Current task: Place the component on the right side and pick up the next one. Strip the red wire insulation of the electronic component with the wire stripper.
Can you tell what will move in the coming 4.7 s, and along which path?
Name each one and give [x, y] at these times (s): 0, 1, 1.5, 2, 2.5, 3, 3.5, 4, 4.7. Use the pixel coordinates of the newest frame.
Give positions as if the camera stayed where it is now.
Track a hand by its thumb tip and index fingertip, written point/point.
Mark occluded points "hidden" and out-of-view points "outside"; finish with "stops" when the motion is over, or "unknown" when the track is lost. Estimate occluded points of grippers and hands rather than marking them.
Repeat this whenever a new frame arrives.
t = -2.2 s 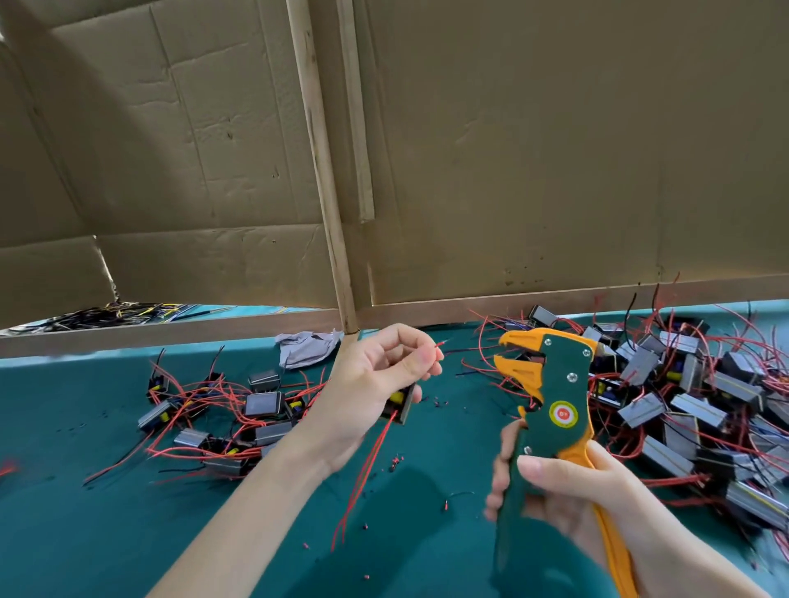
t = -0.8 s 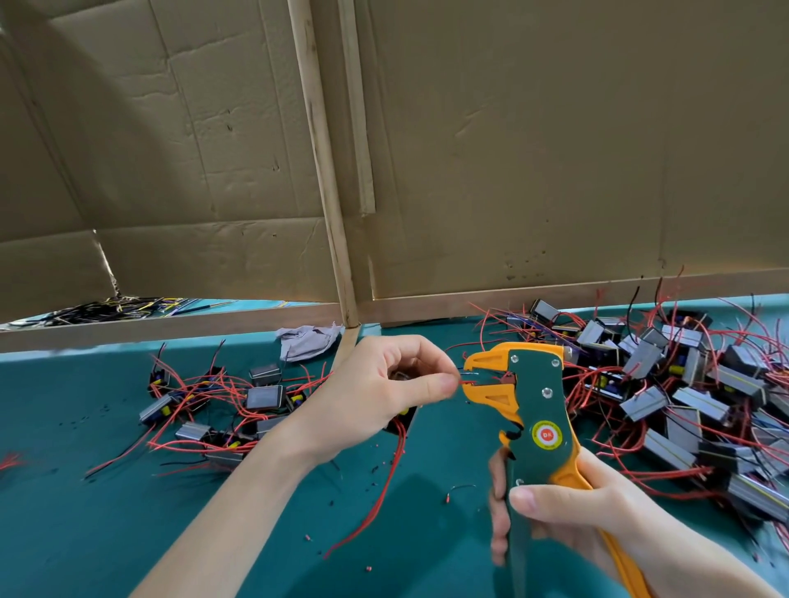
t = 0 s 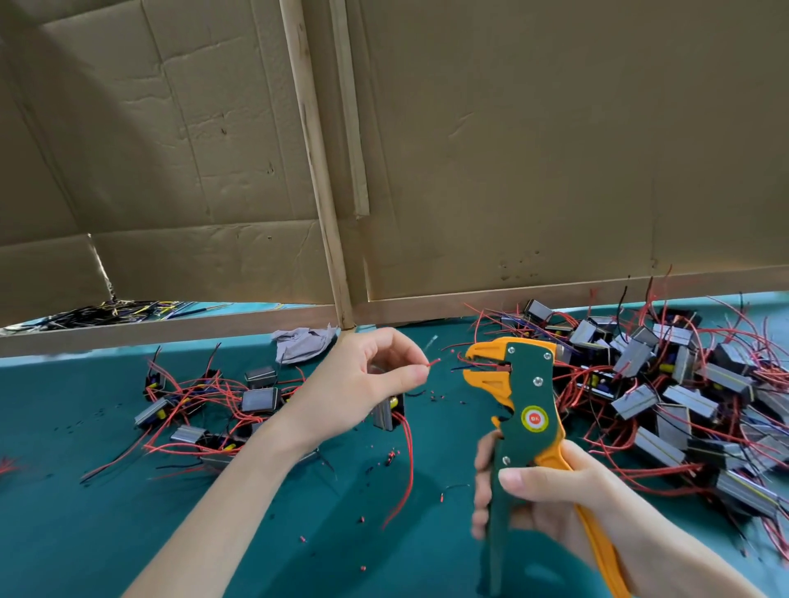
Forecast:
green and orange wire stripper: [531, 419] [553, 402] [548, 403] [548, 404] [564, 396] stops
empty gray component casing: [260, 377] [260, 377] [266, 375] [279, 343] [427, 304] [387, 317] [225, 353] stops
gray component with red wires: [259, 401] [259, 401] [259, 401] [259, 401] [259, 401] [259, 401] [243, 398] [232, 396] [407, 398]
left hand: [428, 372]/[427, 372] [383, 324]/[400, 321] [247, 384]/[254, 366] [276, 342]/[269, 337] [419, 311]/[436, 310] [387, 320]/[402, 326] [264, 387]/[288, 368] [235, 339]/[262, 317] [411, 338]/[433, 352]
right hand: [500, 506]/[471, 480] [521, 468]/[499, 431] [518, 482]/[489, 434] [520, 471]/[490, 433] [529, 460]/[503, 418] [525, 461]/[499, 419] stops

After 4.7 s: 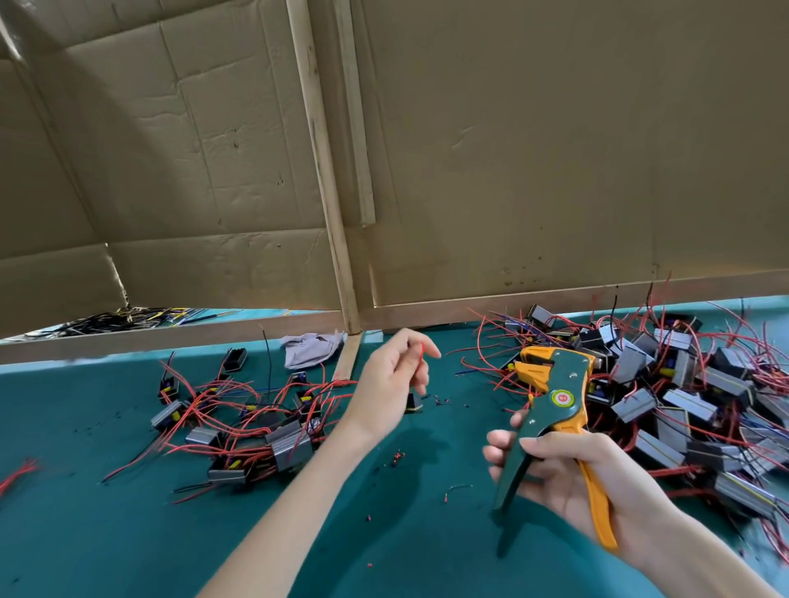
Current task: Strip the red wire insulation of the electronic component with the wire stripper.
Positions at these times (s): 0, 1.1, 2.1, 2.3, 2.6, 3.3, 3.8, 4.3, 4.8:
green and orange wire stripper: [558, 402] [542, 418] [553, 402] [551, 403] [545, 407] [542, 415] [538, 424] [542, 420] [540, 407]
gray component with red wires: [412, 401] [430, 409] [426, 425] [426, 427] [425, 430] hidden hidden hidden hidden
left hand: [416, 343]/[437, 357] [475, 358]/[470, 370] [448, 398]/[452, 411] [433, 403]/[450, 398] [441, 400]/[440, 395] [471, 366]/[474, 374] [460, 375]/[467, 376] [455, 381]/[458, 387] [445, 345]/[446, 351]
right hand: [522, 458]/[501, 424] [497, 502]/[492, 472] [507, 450]/[499, 438] [509, 448]/[500, 438] [504, 456]/[497, 447] [498, 483]/[489, 465] [490, 487]/[495, 482] [486, 476]/[524, 495] [500, 471]/[486, 454]

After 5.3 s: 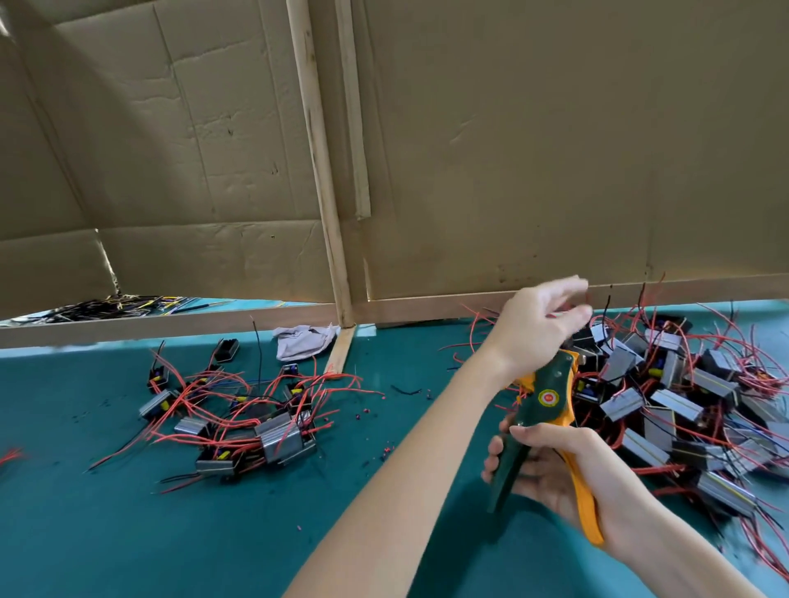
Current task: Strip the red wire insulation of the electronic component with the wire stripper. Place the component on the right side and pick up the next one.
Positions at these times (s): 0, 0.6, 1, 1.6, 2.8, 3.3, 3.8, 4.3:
green and orange wire stripper: [545, 402] [543, 402] [541, 404] [548, 401] [538, 403] [532, 411] [545, 405] [552, 395]
gray component with red wires: hidden hidden [321, 353] [406, 407] [397, 406] [395, 408] [411, 424] [395, 420]
left hand: [579, 315]/[581, 292] [305, 381]/[300, 397] [330, 333]/[331, 319] [396, 378]/[389, 372] [461, 349]/[466, 352] [463, 357]/[464, 363] [430, 338]/[431, 346] [420, 321]/[412, 348]
right hand: [508, 445]/[491, 437] [506, 449]/[490, 432] [500, 446]/[488, 431] [507, 447]/[495, 432] [502, 476]/[484, 447] [491, 483]/[482, 461] [485, 456]/[512, 483] [502, 439]/[492, 431]

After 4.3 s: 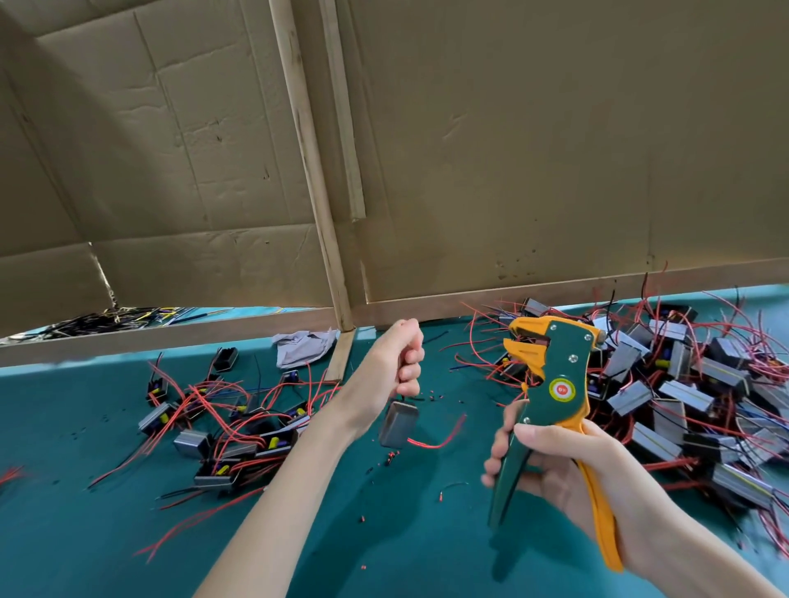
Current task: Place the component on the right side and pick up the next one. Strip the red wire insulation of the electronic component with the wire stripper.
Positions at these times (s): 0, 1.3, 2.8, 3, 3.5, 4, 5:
green and orange wire stripper: [558, 392] [551, 395] [561, 399] [544, 403] stops
gray component with red wires: [398, 424] [395, 441] [426, 433] [424, 420] [485, 348] hidden hidden
left hand: [420, 322]/[413, 350] [452, 362]/[452, 368] [473, 352]/[478, 359] [457, 345]/[461, 351] [494, 249]/[502, 251] [464, 324]/[469, 296] [358, 302]/[364, 302]
right hand: [509, 440]/[498, 432] [506, 446]/[493, 440] [499, 458]/[520, 472] [501, 475]/[482, 452] [499, 462]/[489, 451] [510, 462]/[496, 448] [510, 448]/[497, 446]

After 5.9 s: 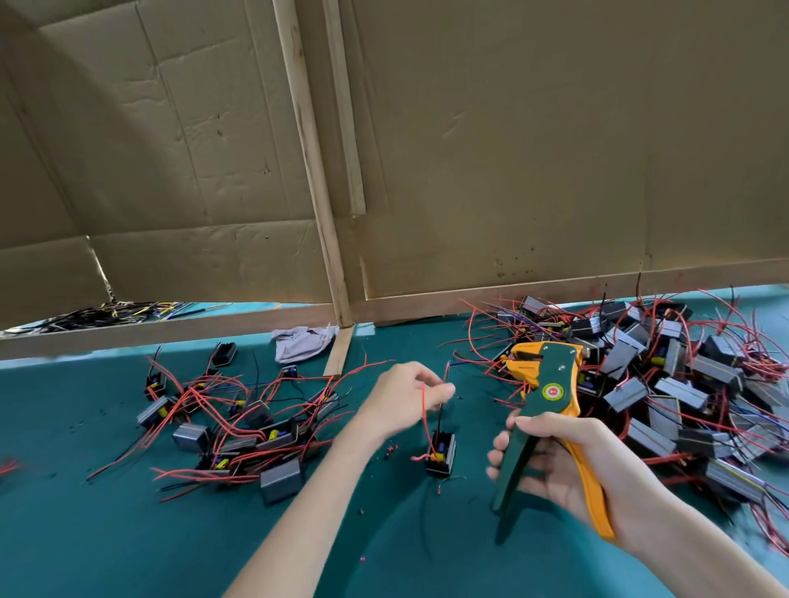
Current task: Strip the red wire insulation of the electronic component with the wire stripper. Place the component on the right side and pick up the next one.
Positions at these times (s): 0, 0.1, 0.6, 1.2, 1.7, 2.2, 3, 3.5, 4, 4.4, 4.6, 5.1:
green and orange wire stripper: [551, 395] [549, 395] [540, 395] [538, 400] [539, 410] [540, 401] [538, 407] [530, 404] [532, 400] [534, 402] [539, 399] [554, 391]
gray component with red wires: [440, 453] [441, 452] [426, 397] [411, 401] [403, 406] [423, 411] [397, 394] [391, 398] [411, 352] [588, 296] hidden hidden
left hand: [449, 392]/[441, 392] [457, 397]/[454, 391] [439, 340]/[446, 336] [462, 348]/[464, 353] [459, 363]/[459, 367] [449, 333]/[469, 361] [461, 360]/[465, 359] [446, 358]/[452, 361] [441, 291]/[449, 293] [572, 282]/[595, 261] [488, 316]/[510, 300] [333, 401]/[335, 385]
right hand: [510, 444]/[495, 428] [508, 439]/[495, 429] [501, 442]/[486, 434] [506, 467]/[485, 452] [493, 475]/[497, 474] [489, 458]/[483, 448] [494, 474]/[490, 467] [499, 486]/[482, 466] [494, 464]/[478, 448] [506, 466]/[486, 442] [510, 466]/[489, 436] [515, 445]/[497, 418]

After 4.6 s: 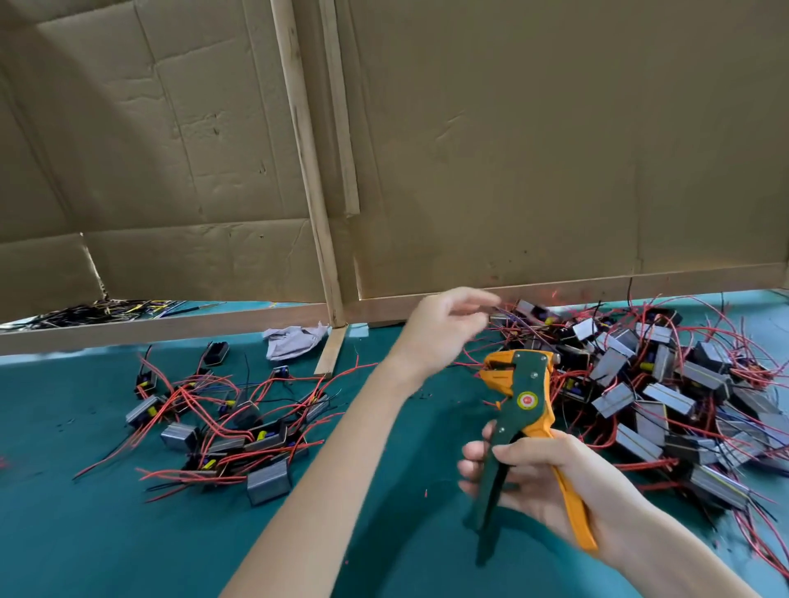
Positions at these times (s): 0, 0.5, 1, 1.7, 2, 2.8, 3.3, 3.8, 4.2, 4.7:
green and orange wire stripper: [525, 403] [540, 395] [546, 394] [540, 395] [524, 403] [518, 412] [515, 415] [529, 403] [526, 401] [522, 403]
gray component with red wires: hidden hidden [387, 410] [402, 394] [411, 378] [395, 406] [392, 409] [408, 416] [402, 430] [412, 391]
left hand: [478, 320]/[499, 304] [323, 402]/[325, 386] [356, 388]/[358, 388] [420, 375]/[422, 371] [437, 334]/[444, 331] [445, 357]/[448, 365] [448, 362]/[447, 369] [441, 367]/[434, 375] [420, 405]/[425, 406] [434, 351]/[448, 347]
right hand: [494, 470]/[475, 440] [500, 449]/[484, 421] [504, 442]/[491, 418] [500, 453]/[486, 421] [492, 477]/[474, 450] [478, 488]/[464, 462] [469, 486]/[468, 468] [468, 457]/[504, 478] [486, 456]/[481, 444] [484, 467]/[473, 449]

